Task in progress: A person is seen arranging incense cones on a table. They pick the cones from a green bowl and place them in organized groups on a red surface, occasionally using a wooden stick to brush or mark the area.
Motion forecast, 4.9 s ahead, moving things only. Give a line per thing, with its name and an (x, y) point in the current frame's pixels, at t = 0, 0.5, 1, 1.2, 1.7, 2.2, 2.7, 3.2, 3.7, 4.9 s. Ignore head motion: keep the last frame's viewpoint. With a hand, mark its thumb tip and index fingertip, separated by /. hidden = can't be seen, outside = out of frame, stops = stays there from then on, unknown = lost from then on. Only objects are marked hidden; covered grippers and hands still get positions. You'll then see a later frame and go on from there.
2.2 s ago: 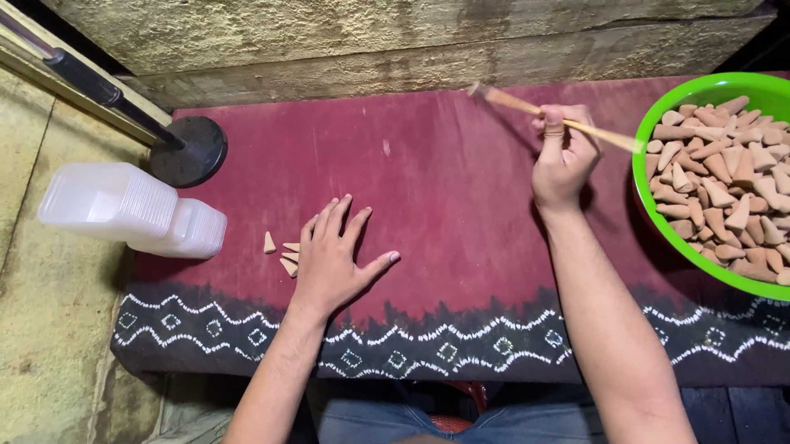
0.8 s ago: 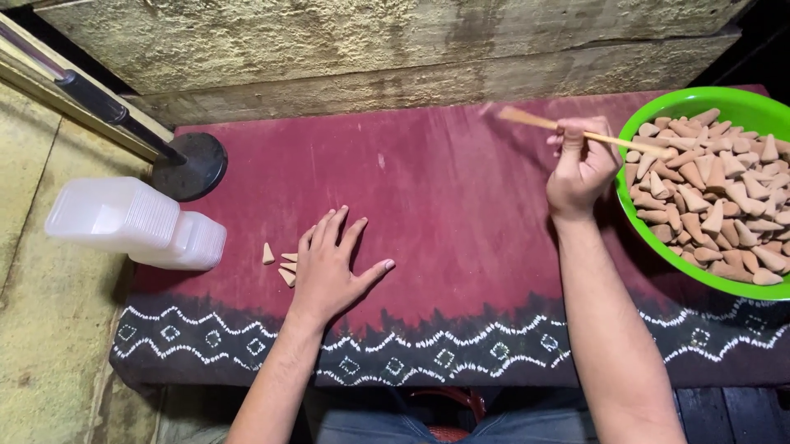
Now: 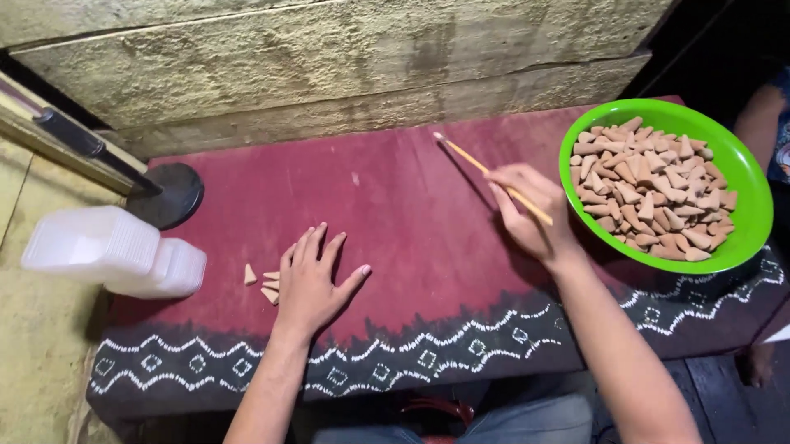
wooden paintbrush: (494, 179) (503, 233) (490, 231) stops
tan incense cone: (249, 275) (249, 275) (249, 275) (249, 275) (249, 275) (249, 275) (249, 275) (246, 272) (234, 276) (234, 276)
left hand: (367, 271)/(343, 236) (352, 262)/(339, 246) (391, 350)/(390, 311) (376, 361)/(372, 324) (332, 315)/(328, 295) (305, 290)/(305, 277) (303, 300)/(309, 276) (295, 304)/(301, 272) (297, 308)/(299, 274) (402, 258)/(393, 223)
right hand: (492, 182)/(483, 179) (527, 262)/(502, 241) (494, 280)/(463, 258) (440, 290)/(424, 264) (363, 284)/(343, 247) (349, 300)/(331, 260) (355, 309)/(326, 273) (383, 381)/(341, 351) (386, 381)/(344, 329) (409, 272)/(402, 235)

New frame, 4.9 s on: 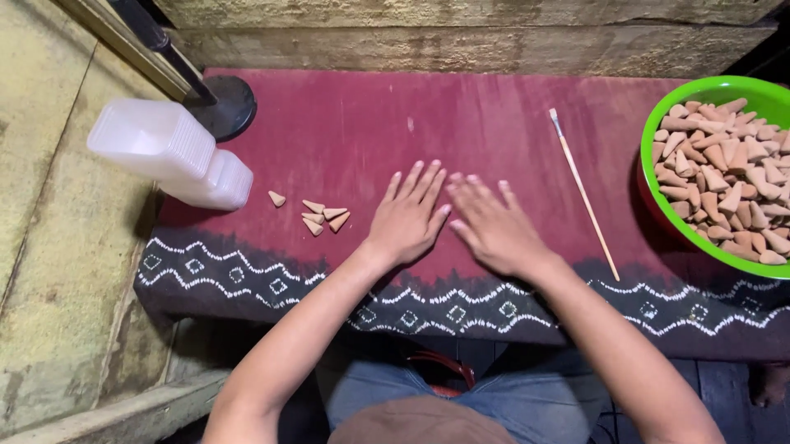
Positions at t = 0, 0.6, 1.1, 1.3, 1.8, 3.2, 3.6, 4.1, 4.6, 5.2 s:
left hand: (447, 208)/(443, 171) (440, 165)/(440, 134) (457, 135)/(457, 109) (423, 125)/(419, 97) (453, 113)/(455, 90) (455, 148)/(450, 120) (393, 139)/(370, 115) (429, 202)/(433, 170) (455, 228)/(459, 193) (458, 259)/(457, 218)
right hand: (451, 224)/(450, 186) (450, 187)/(449, 151) (456, 151)/(458, 122) (479, 136)/(481, 105) (454, 123)/(455, 95) (450, 167)/(451, 136) (526, 139)/(543, 113) (517, 195)/(526, 157) (472, 240)/(476, 197) (459, 279)/(460, 230)

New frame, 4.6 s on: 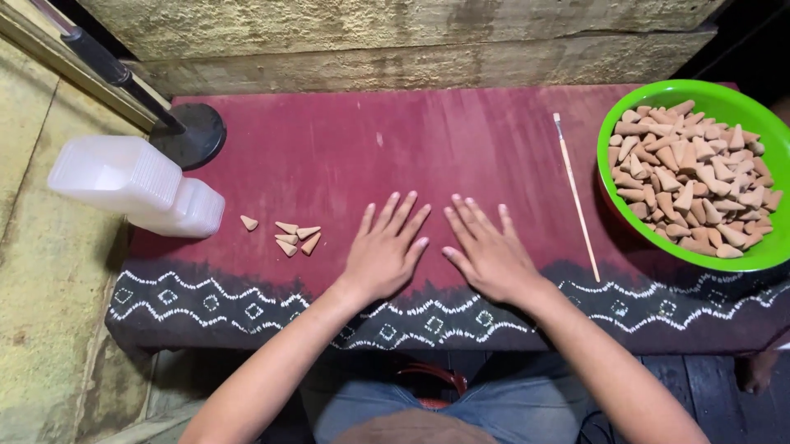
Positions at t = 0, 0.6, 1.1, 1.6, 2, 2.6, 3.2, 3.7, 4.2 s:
left hand: (426, 241)/(428, 207) (430, 272)/(427, 231) (392, 273)/(377, 234) (389, 280)/(384, 241) (418, 224)/(417, 193) (425, 209)/(422, 178) (421, 205)/(411, 173) (390, 185)/(375, 158) (414, 204)/(410, 171)
right hand: (443, 251)/(445, 209) (433, 291)/(431, 243) (489, 261)/(502, 218) (519, 253)/(532, 215) (451, 241)/(450, 202) (453, 225)/(453, 187) (451, 216)/(452, 181) (486, 185)/(499, 155) (458, 219)/(453, 184)

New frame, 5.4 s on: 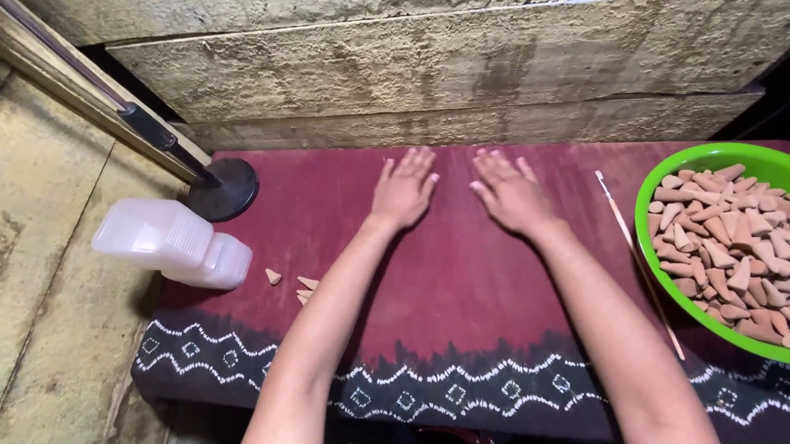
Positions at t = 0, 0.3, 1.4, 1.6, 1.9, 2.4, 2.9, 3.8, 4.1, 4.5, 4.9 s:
tan incense cone: (273, 276) (273, 276) (273, 276) (273, 276) (273, 276) (273, 276) (283, 279) (302, 285) (309, 280) (319, 276) (316, 276)
left hand: (436, 177)/(434, 154) (372, 176)/(358, 155) (403, 291)/(396, 256) (433, 303)/(425, 268) (407, 364)/(416, 321) (314, 399)/(317, 358) (297, 286)/(289, 256) (298, 278)/(299, 267) (301, 286)/(307, 271) (314, 284)/(314, 272) (344, 307)/(331, 284)
right hand: (473, 186)/(474, 159) (529, 171)/(531, 150) (542, 276)/(550, 238) (494, 301)/(502, 262) (508, 335)/(508, 290) (564, 336)/(581, 294) (572, 337)/(579, 299) stops

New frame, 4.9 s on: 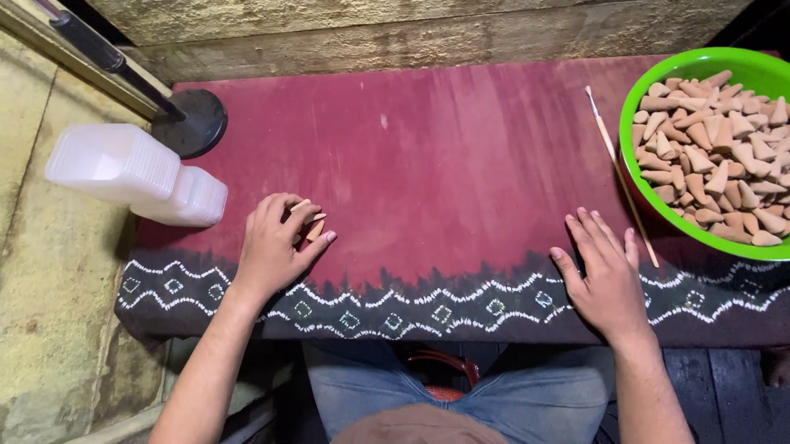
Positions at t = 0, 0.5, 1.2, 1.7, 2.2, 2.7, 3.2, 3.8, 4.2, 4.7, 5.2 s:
handful of tan incense cones: (307, 223) (305, 225) (305, 218) (451, 197) (470, 188) (448, 189) stops
left hand: (331, 235)/(316, 213) (321, 226)/(296, 223) (316, 222)/(310, 207) (461, 203)/(457, 186) (481, 206)/(481, 169) (434, 146)/(442, 144) (402, 129)/(409, 124) (382, 120)/(387, 116) (380, 121)/(384, 115) (392, 128)/(391, 120) (394, 130)/(392, 119)
right hand: (555, 256)/(566, 219) (556, 257)/(567, 221) (554, 253)/(566, 221) (557, 250)/(566, 220) (661, 173)/(660, 162) (670, 142)/(670, 121) (679, 141)/(670, 109) (654, 125)/(660, 112) (656, 106)/(668, 90) (487, 187)/(478, 173) (657, 151)/(640, 137)

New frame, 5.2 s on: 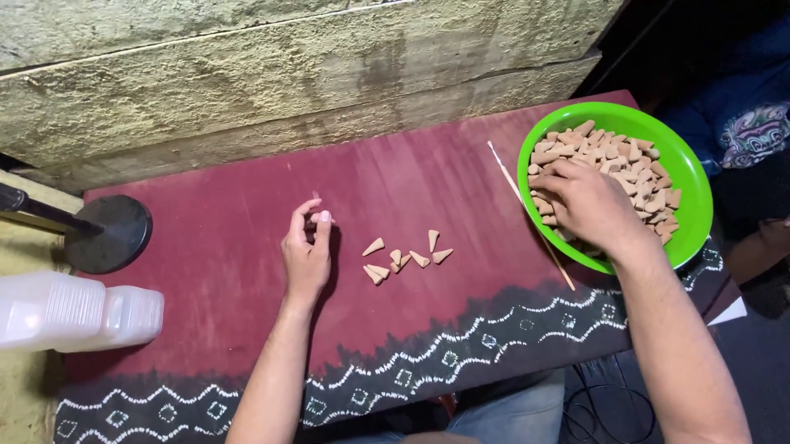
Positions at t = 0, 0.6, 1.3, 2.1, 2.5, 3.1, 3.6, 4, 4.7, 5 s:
green bowl of incense cones: (615, 189) (615, 189) (615, 189) (616, 188) (542, 198) (270, 262) (258, 267) stops
left hand: (325, 215)/(321, 203) (327, 216)/(320, 203) (361, 222)/(362, 211) (534, 199)/(527, 159) (438, 235)/(419, 185) (186, 333)/(145, 298) (186, 336)/(132, 313) (266, 301)/(260, 279) (267, 291)/(268, 277) (319, 281)/(323, 264)
right hand: (550, 200)/(535, 189) (542, 178)/(545, 169) (569, 178)/(566, 173) (679, 227)/(723, 197) (636, 233)/(683, 183) (354, 244)/(359, 195) (339, 245)/(335, 209) (281, 284)/(262, 270) (409, 229)/(399, 216) (426, 213)/(416, 205)

